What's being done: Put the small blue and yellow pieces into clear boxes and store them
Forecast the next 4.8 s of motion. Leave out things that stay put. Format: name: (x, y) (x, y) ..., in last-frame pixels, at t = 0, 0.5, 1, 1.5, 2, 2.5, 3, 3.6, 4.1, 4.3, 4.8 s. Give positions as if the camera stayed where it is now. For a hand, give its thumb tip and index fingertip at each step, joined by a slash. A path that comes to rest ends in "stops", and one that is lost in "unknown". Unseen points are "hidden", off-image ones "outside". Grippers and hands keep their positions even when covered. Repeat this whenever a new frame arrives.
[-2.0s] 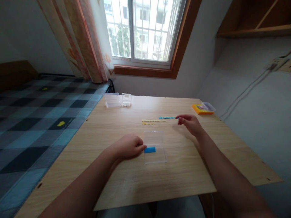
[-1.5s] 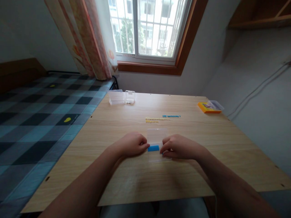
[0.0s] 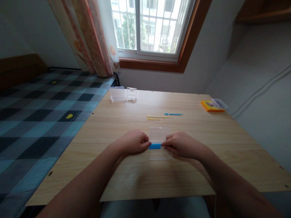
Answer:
clear hinged plastic box: (160, 144) (160, 144) (160, 144) (160, 144) (160, 144) (158, 149) (160, 149) (158, 143) stops
right hand: (166, 148)/(164, 151) (167, 147)/(169, 154) (168, 147)/(171, 154) (166, 148)/(170, 155) (166, 148)/(169, 154) (169, 155)/(164, 157) (174, 157)/(170, 156) (167, 152)/(167, 157) (166, 150)/(169, 156) (166, 150)/(168, 155) (167, 148)/(171, 154)

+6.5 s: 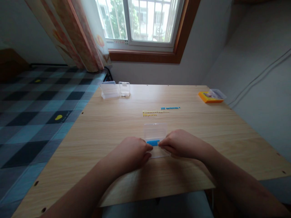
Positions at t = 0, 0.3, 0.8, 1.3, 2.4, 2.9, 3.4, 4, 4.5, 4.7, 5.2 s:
small blue piece: (161, 109) (161, 109) (161, 109) (161, 109) (161, 109) (161, 109) (161, 109) (162, 107) (178, 103) (179, 104) (183, 100)
left hand: (148, 154)/(146, 158) (148, 154)/(146, 157) (148, 154)/(147, 158) (148, 154)/(146, 158) (137, 120)/(129, 131) (133, 116)/(131, 125) (133, 116)/(132, 124) (133, 116)/(133, 123) (134, 117)/(135, 121) (134, 116)/(135, 120) (136, 118)/(137, 122)
right hand: (165, 147)/(168, 152) (165, 146)/(167, 152) (164, 146)/(166, 152) (164, 145)/(165, 151) (175, 113)/(171, 111) (171, 110)/(168, 106) (166, 102)/(165, 102) (165, 100)/(162, 104) (183, 99)/(180, 100) (180, 102)/(179, 102) (183, 99)/(182, 100)

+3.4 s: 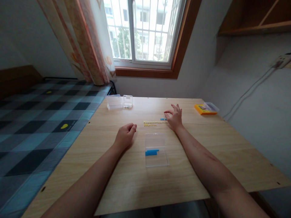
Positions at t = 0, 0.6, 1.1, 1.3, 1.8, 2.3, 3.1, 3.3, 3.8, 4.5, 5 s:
small blue piece: (161, 119) (162, 118) (177, 115) (177, 115) (181, 112) (164, 145) (161, 157) (161, 159) (160, 156) (158, 154) (158, 154)
left hand: (136, 126)/(134, 133) (136, 126)/(135, 132) (136, 126)/(137, 130) (136, 126)/(137, 130) (138, 128)/(139, 131) (144, 133)/(144, 135) (148, 147)/(147, 148) (147, 146)/(147, 148) (147, 148)/(146, 149) stops
right hand: (165, 113)/(164, 113) (164, 111)/(162, 115) (181, 111)/(179, 111) (179, 113)/(178, 113) (181, 111)/(181, 111) (167, 144)/(167, 147) (166, 157)/(165, 162) (167, 159)/(167, 164) (165, 155)/(166, 160) (165, 155)/(168, 162) (163, 155)/(164, 160)

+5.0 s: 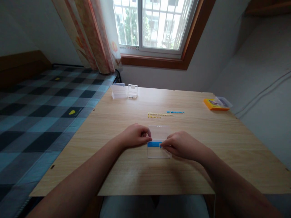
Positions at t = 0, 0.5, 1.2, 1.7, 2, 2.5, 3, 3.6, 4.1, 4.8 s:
small blue piece: (167, 112) (167, 112) (167, 112) (167, 112) (167, 112) (167, 112) (167, 112) (167, 112) (166, 112) (172, 107)
left hand: (149, 140)/(149, 140) (150, 140)/(149, 140) (150, 140)/(150, 140) (150, 140)/(150, 140) (150, 140)/(150, 140) (150, 140)/(150, 139) (151, 138)/(148, 139) (150, 127)/(145, 133) stops
right hand: (165, 147)/(166, 153) (165, 147)/(165, 152) (166, 148)/(163, 152) (169, 146)/(164, 149) (166, 148)/(166, 153) (167, 147)/(167, 152) (183, 115)/(179, 115) (173, 106)/(170, 109) (169, 107)/(166, 111) (178, 102)/(173, 105)

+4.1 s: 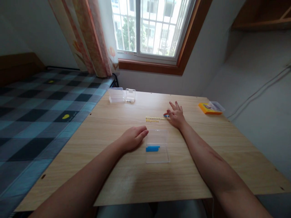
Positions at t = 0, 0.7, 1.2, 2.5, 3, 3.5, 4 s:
small blue piece: (164, 116) (170, 111) hidden (161, 153) (161, 154) (160, 153) (159, 148)
left hand: (148, 132)/(143, 138) (148, 132)/(143, 139) (148, 134)/(142, 139) (149, 145)/(147, 145) stops
right hand: (166, 111)/(164, 115) (175, 106)/(170, 109) unknown

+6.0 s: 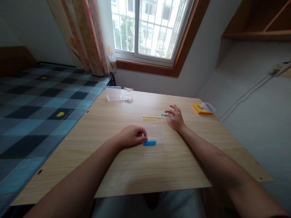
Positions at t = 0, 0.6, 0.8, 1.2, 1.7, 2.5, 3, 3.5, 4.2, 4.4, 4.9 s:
small blue piece: (162, 115) (162, 115) (162, 115) (162, 115) (162, 115) (174, 123) (158, 145) (158, 147) (156, 143) stops
right hand: (169, 114)/(165, 113) (163, 115)/(162, 114) (163, 115)/(162, 114) (163, 115)/(162, 114) (163, 115)/(162, 114) (174, 124)/(172, 123) (160, 147)/(157, 148) stops

